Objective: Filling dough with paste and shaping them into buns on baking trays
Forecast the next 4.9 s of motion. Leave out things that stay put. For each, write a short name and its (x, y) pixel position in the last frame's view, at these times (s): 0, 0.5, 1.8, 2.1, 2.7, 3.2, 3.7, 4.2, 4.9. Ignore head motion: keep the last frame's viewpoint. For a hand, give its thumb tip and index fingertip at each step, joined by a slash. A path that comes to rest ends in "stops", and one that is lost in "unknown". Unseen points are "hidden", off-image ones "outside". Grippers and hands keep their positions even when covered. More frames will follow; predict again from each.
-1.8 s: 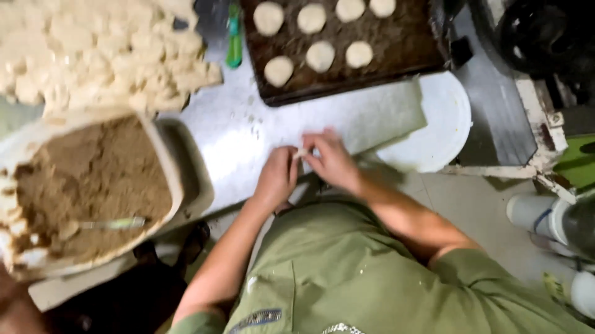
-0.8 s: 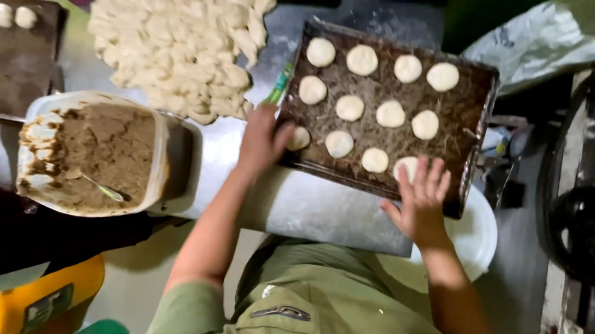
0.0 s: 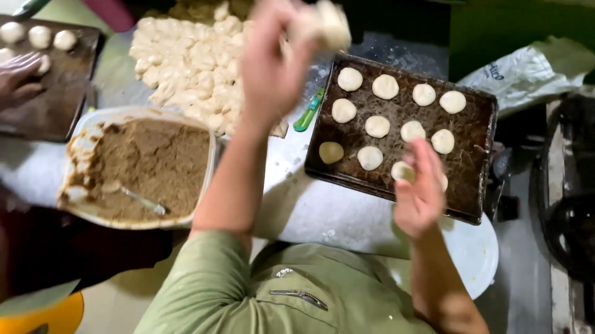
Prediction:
filled dough bun: (321, 26) (279, 212) (156, 212) (164, 210) (172, 193) (253, 181) (300, 192) (300, 205) (317, 216)
left hand: (313, 35)/(308, 40) (269, 208)/(273, 203) (149, 272)/(144, 252) (152, 274)/(148, 254) (164, 248)/(147, 229) (241, 185)/(238, 173) (294, 199)/(291, 181) (295, 206)/(295, 199) (302, 219)/(306, 202)
right hand: (398, 180)/(417, 146) (288, 222)/(286, 210) (154, 218)/(171, 212) (151, 204)/(162, 207) (171, 177)/(173, 185) (264, 192)/(252, 176) (310, 185)/(304, 177) (308, 216)/(304, 190) (327, 228)/(343, 211)

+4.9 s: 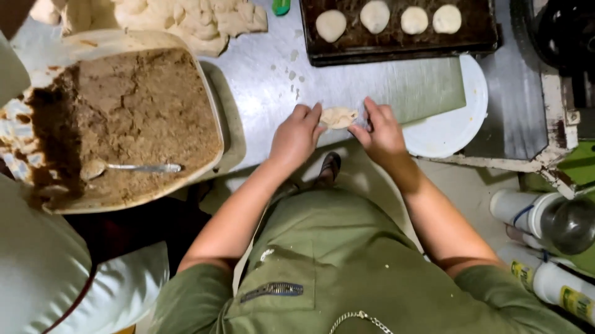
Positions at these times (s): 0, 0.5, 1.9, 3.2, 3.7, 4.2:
filled dough bun: (337, 118) (338, 116) (471, 16) (475, 21) stops
filled dough bun: hidden hidden hidden (415, 1) (339, 126) (157, 131)
left hand: (325, 127)/(321, 108) (336, 129)/(333, 111) (426, 75)/(413, 42) outside (351, 141)/(302, 127) (246, 232)/(218, 223)
right hand: (351, 126)/(362, 102) (338, 134)/(344, 110) (452, 53)/(470, 16) (413, 15)/(409, 7) (337, 109)/(327, 111) (184, 140)/(184, 130)

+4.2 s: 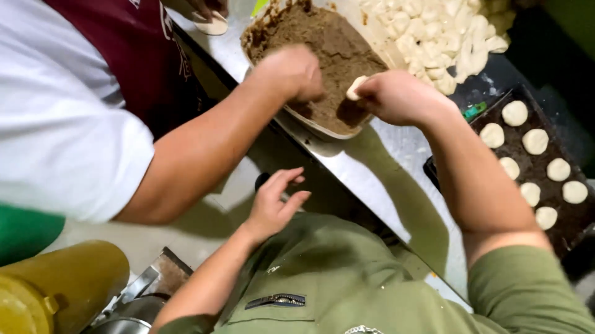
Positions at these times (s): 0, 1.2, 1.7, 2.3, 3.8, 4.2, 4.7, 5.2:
filled dough bun: (357, 88) (324, 99) (372, 143) (400, 198) (401, 220) (404, 209) (399, 208) (405, 214)
left hand: (307, 193)/(302, 167) (303, 163)/(300, 141) (372, 137)/(380, 118) (407, 205)/(408, 194) (409, 233)/(424, 223) (410, 225)/(407, 222) (403, 216)/(402, 211) (417, 213)/(418, 203)
right hand: (362, 109)/(364, 105) (335, 88)/(328, 89) (391, 160)/(394, 131) (430, 222)/(429, 198) (421, 227)/(419, 224) (414, 224)/(413, 225) (410, 223)/(411, 216) (421, 222)/(432, 213)

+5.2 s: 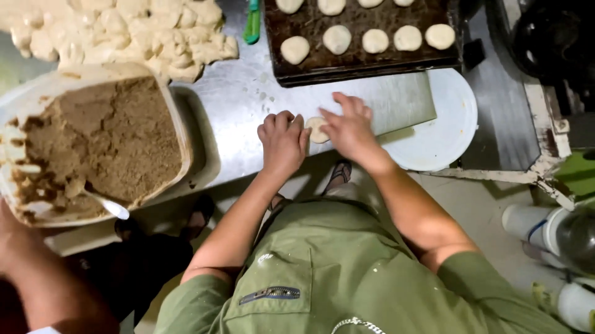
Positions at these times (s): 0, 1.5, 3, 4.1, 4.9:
filled dough bun: (317, 130) outside stops
filled dough bun: hidden hidden (386, 190) outside (399, 329)
left hand: (308, 132)/(303, 122) outside (402, 208)/(379, 200) outside outside/(393, 328)
right hand: (323, 129)/(321, 114) (426, 29)/outside (403, 179)/(378, 163) outside (379, 312)/(377, 306)

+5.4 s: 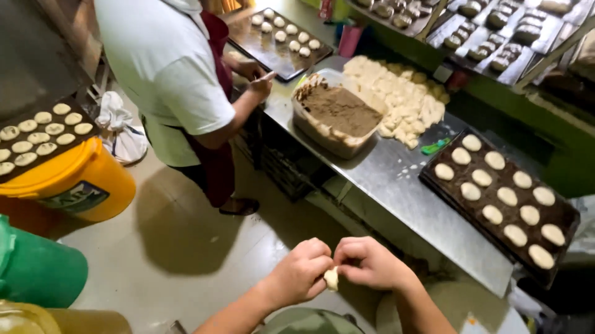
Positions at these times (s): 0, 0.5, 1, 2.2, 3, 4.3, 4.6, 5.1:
filled dough bun: (331, 277) (302, 279) (345, 290) (279, 270) (315, 262) (449, 223) (453, 213) (425, 210)
left hand: (333, 273)/(328, 271) (304, 280)/(301, 273) (352, 287)/(346, 282) (276, 271)/(281, 257) (317, 271)/(315, 246) (446, 202)/(436, 221) (452, 190)/(447, 206) (432, 188)/(424, 195)
right hand: (339, 269)/(340, 271) (321, 275)/(307, 273) (351, 280)/(346, 280) (340, 276)/(343, 272) (319, 272)/(323, 254) (478, 219)/(456, 223) (494, 197)/(458, 205) (416, 216)/(417, 210)

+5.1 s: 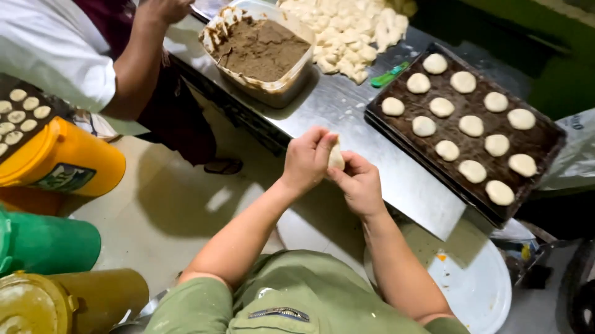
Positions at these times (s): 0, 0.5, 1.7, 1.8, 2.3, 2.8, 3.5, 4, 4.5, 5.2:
filled dough bun: (335, 157) (291, 122) (235, 59) (246, 58) (250, 46) (334, 93) (356, 140) (354, 141) (354, 144) (360, 144)
left hand: (334, 131)/(332, 140) (262, 98)/(265, 88) (215, 104)/(218, 103) (216, 103)/(219, 102) (227, 57)/(229, 41) (322, 87)/(327, 79) (353, 148)/(357, 135) (343, 144)/(345, 131) (351, 143)/(350, 142) (355, 161)/(363, 139)
right hand: (326, 165)/(331, 157) (295, 121)/(299, 120) (234, 53)/(233, 60) (241, 51)/(240, 61) (258, 35)/(249, 38) (341, 94)/(344, 85) (359, 141)/(360, 134) (358, 151)/(364, 141) (353, 145)/(356, 141) (353, 158)/(366, 141)

